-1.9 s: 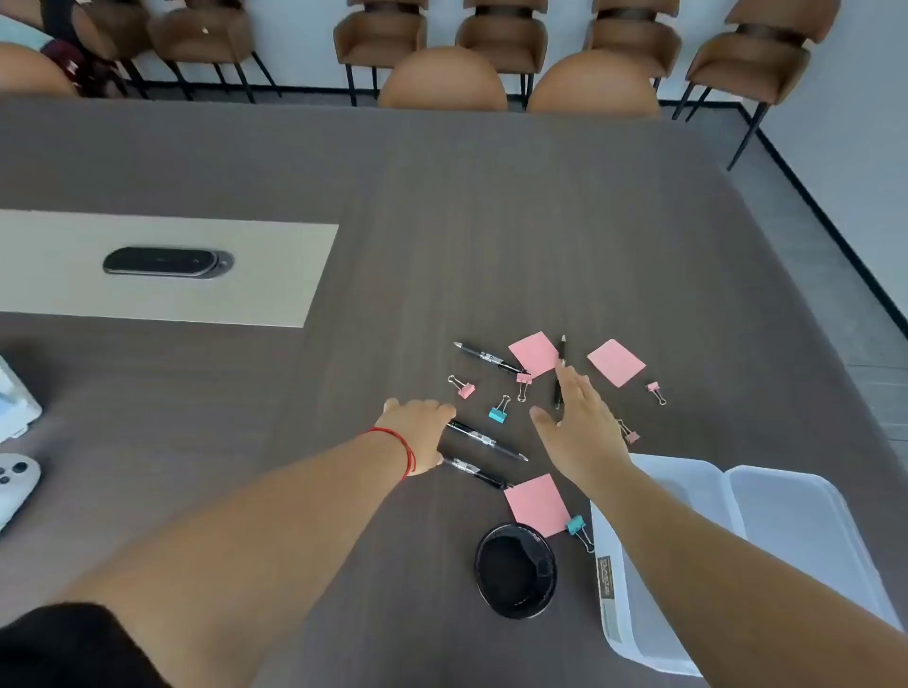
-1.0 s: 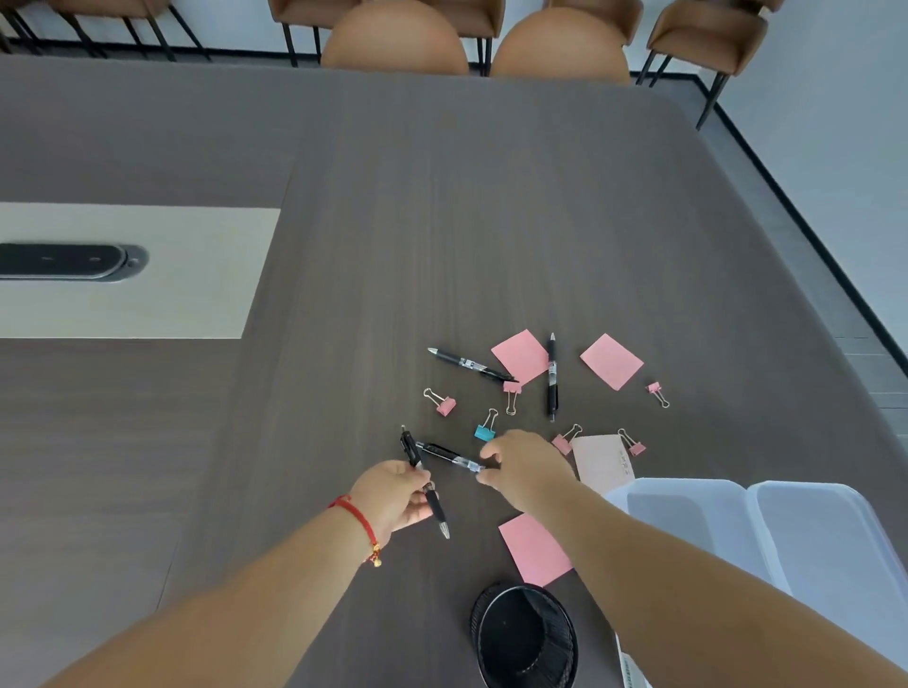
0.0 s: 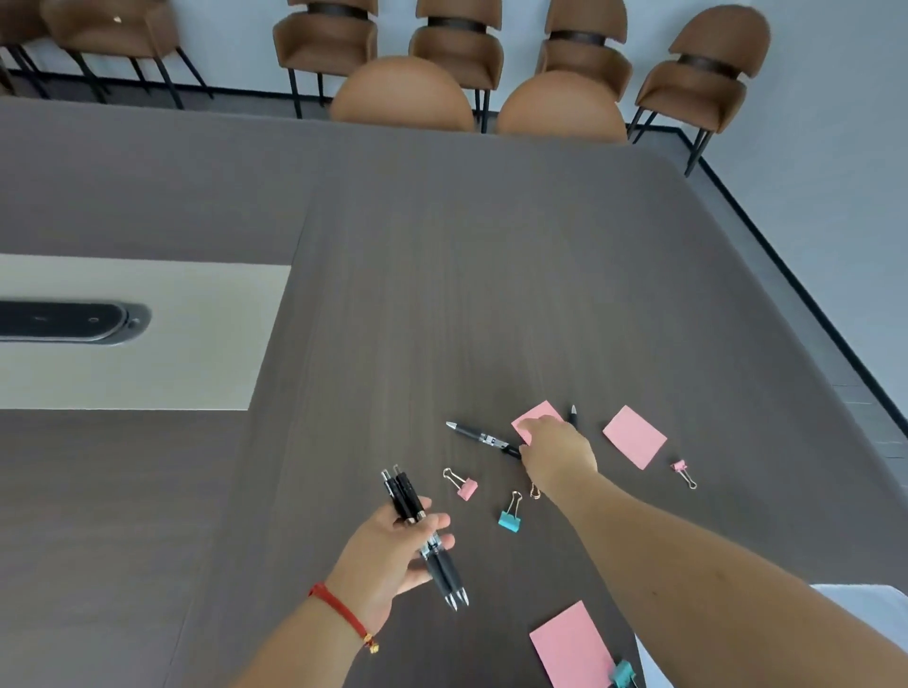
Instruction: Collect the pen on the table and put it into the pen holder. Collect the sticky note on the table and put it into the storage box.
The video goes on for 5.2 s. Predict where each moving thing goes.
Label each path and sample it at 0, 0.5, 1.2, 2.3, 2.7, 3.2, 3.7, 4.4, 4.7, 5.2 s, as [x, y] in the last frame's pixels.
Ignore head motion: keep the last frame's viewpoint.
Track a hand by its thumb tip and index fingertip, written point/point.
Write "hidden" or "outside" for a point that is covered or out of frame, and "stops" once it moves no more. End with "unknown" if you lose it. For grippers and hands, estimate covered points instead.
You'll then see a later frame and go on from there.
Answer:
black pen: [420, 540] [434, 456] [489, 491] [557, 616] outside outside outside outside stops
black pen: [431, 536] [444, 456] [500, 487] [572, 618] outside outside outside outside stops
black pen: [488, 440] [487, 441] [514, 475] [590, 616] outside outside outside stops
black pen: [573, 417] [573, 417] [566, 453] [583, 620] outside outside outside outside stops
left hand: [433, 519]/[433, 506] [451, 443]/[456, 434] [517, 483]/[526, 456] [629, 625]/[639, 613] outside outside outside outside/[549, 588] [500, 536]/[496, 494] [500, 556]/[501, 528]
right hand: [532, 445]/[523, 438] [510, 445]/[507, 440] [581, 431]/[591, 427] [675, 572]/[642, 552] outside/[675, 668] outside [693, 640]/[664, 615] [689, 551]/[680, 512] [690, 532]/[676, 488] [711, 586]/[684, 554]

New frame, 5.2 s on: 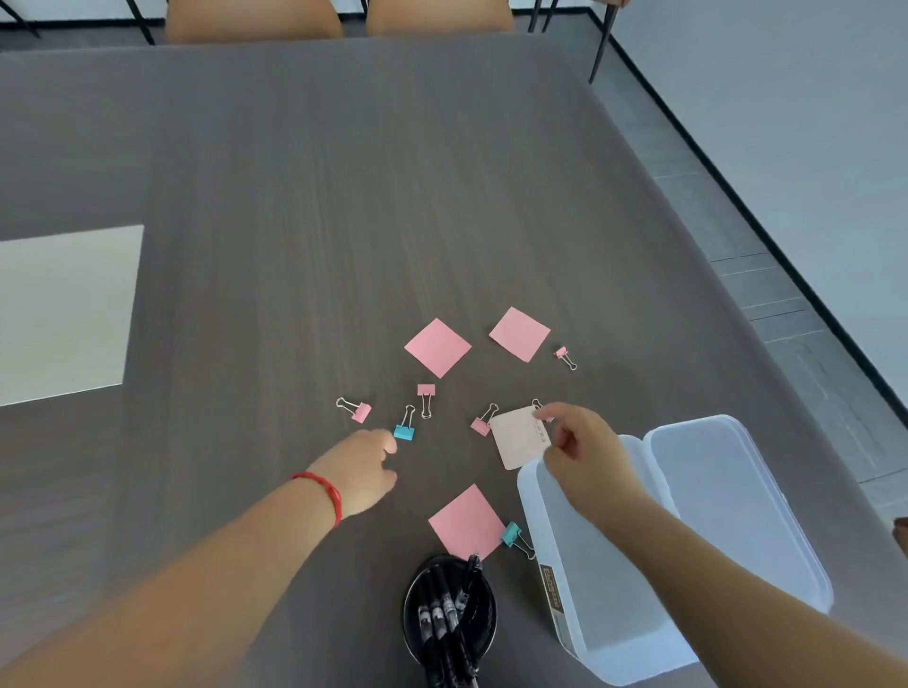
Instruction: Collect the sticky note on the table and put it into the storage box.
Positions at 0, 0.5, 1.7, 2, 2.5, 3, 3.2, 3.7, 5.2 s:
pink sticky note: [468, 523] [454, 526] [514, 437] [520, 440] [523, 328] [520, 334] [519, 336] [473, 319] [409, 482]
pale pink sticky note: [519, 437] [519, 437] hidden hidden [553, 331] [533, 329] [524, 328] [504, 326] hidden
pink sticky note: [519, 333] [519, 333] [519, 333] [519, 333] [519, 333] [511, 333] [513, 335] [466, 312] [408, 482]
pink sticky note: [437, 348] [437, 348] [437, 348] [437, 348] [437, 348] [437, 348] [437, 348] [437, 348] [410, 483]
left hand: [389, 469]/[393, 445] [407, 447]/[395, 429] [402, 490]/[403, 496] [392, 494]/[396, 500] [388, 496]/[387, 498] [399, 514]/[389, 506] [399, 518]/[390, 509] [394, 498]/[388, 494] [402, 489]/[398, 475]
right hand: [560, 451]/[528, 430] [477, 526]/[482, 489] [523, 425]/[529, 428] [517, 428]/[542, 417] [523, 330]/[531, 333] [519, 346]/[519, 331] [527, 347]/[529, 329] [466, 318]/[474, 319] [419, 486]/[414, 478]

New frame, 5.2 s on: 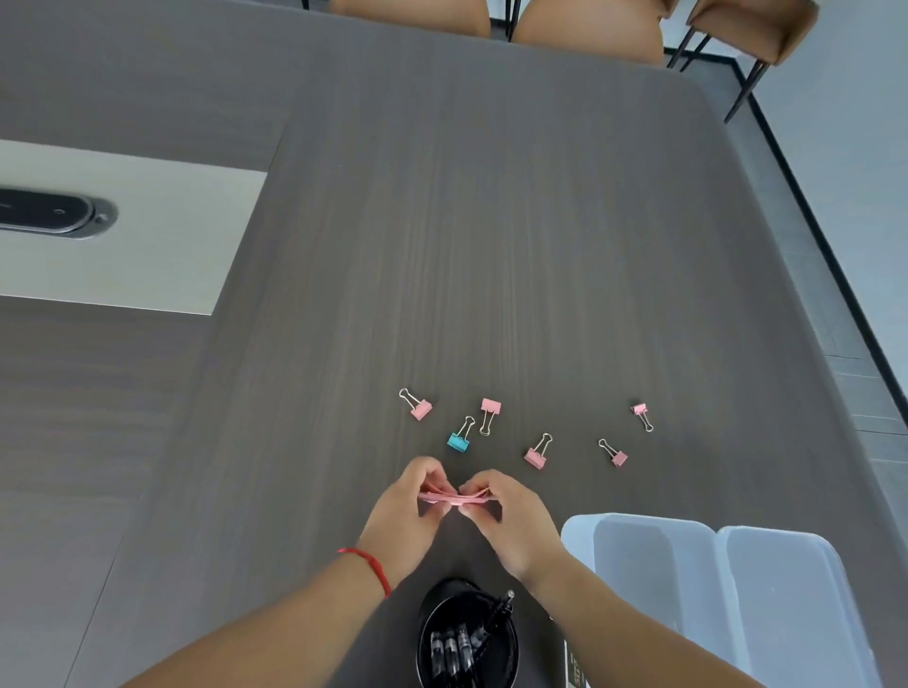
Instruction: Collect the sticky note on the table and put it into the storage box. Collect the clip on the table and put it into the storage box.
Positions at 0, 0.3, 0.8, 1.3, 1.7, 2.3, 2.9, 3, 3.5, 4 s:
pink sticky note: [455, 498] [456, 493] [530, 470] [634, 592] [600, 553] [593, 557] [612, 572] stops
pink sticky note: [455, 498] [456, 493] [531, 470] [634, 592] [600, 553] [593, 557] [612, 572] stops
pink sticky note: [455, 498] [456, 493] [526, 468] [628, 587] [597, 550] [591, 555] [612, 572] stops
teal binder clip: [547, 585] [547, 585] [547, 585] [547, 585] [547, 585] [547, 585] hidden hidden hidden [528, 443]
left hand: [448, 503]/[450, 488] [447, 500]/[450, 492] [521, 488]/[518, 448] [567, 528]/[574, 530] [532, 528]/[542, 535] [524, 513]/[532, 522] [478, 488]/[485, 492] [447, 476]/[451, 482] [423, 416]/[430, 379] [460, 433]/[463, 433]
right hand: [464, 505]/[461, 495] [469, 506]/[468, 483] [559, 495]/[554, 496] [672, 654]/[654, 625] [637, 574]/[643, 549] [621, 587]/[642, 537] [544, 619]/[533, 587] [550, 621]/[538, 611] [540, 565]/[528, 539] [561, 451]/[547, 439]

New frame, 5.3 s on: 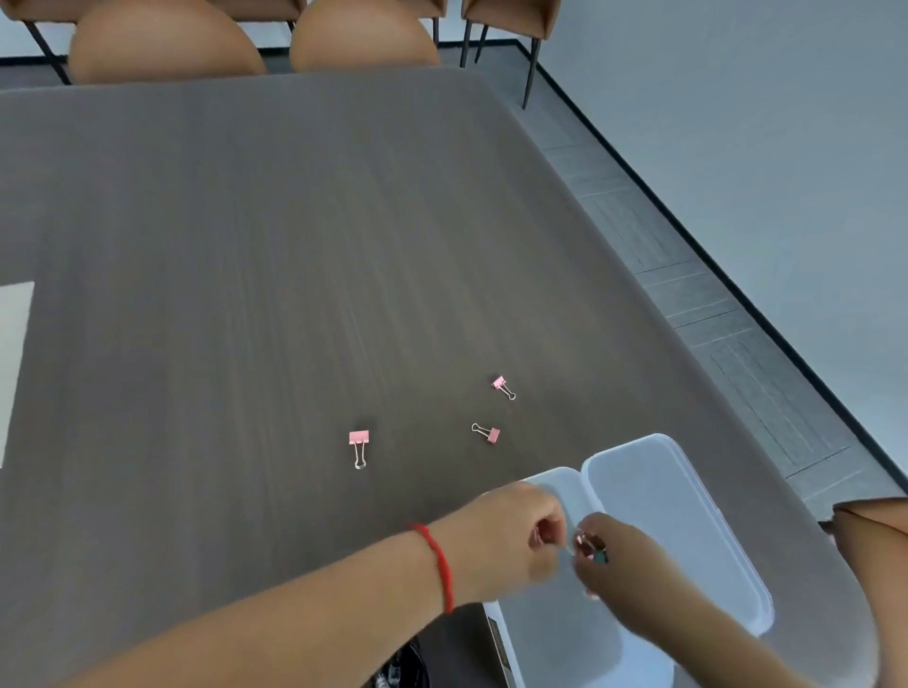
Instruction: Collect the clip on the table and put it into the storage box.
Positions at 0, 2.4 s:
pink binder clip: [359, 443] [535, 555]
small pink binder clip: [502, 386] [554, 444]
left hand: [549, 542]/[557, 536] [532, 531]/[524, 534]
right hand: [582, 560]/[580, 561] [561, 460]/[552, 450]

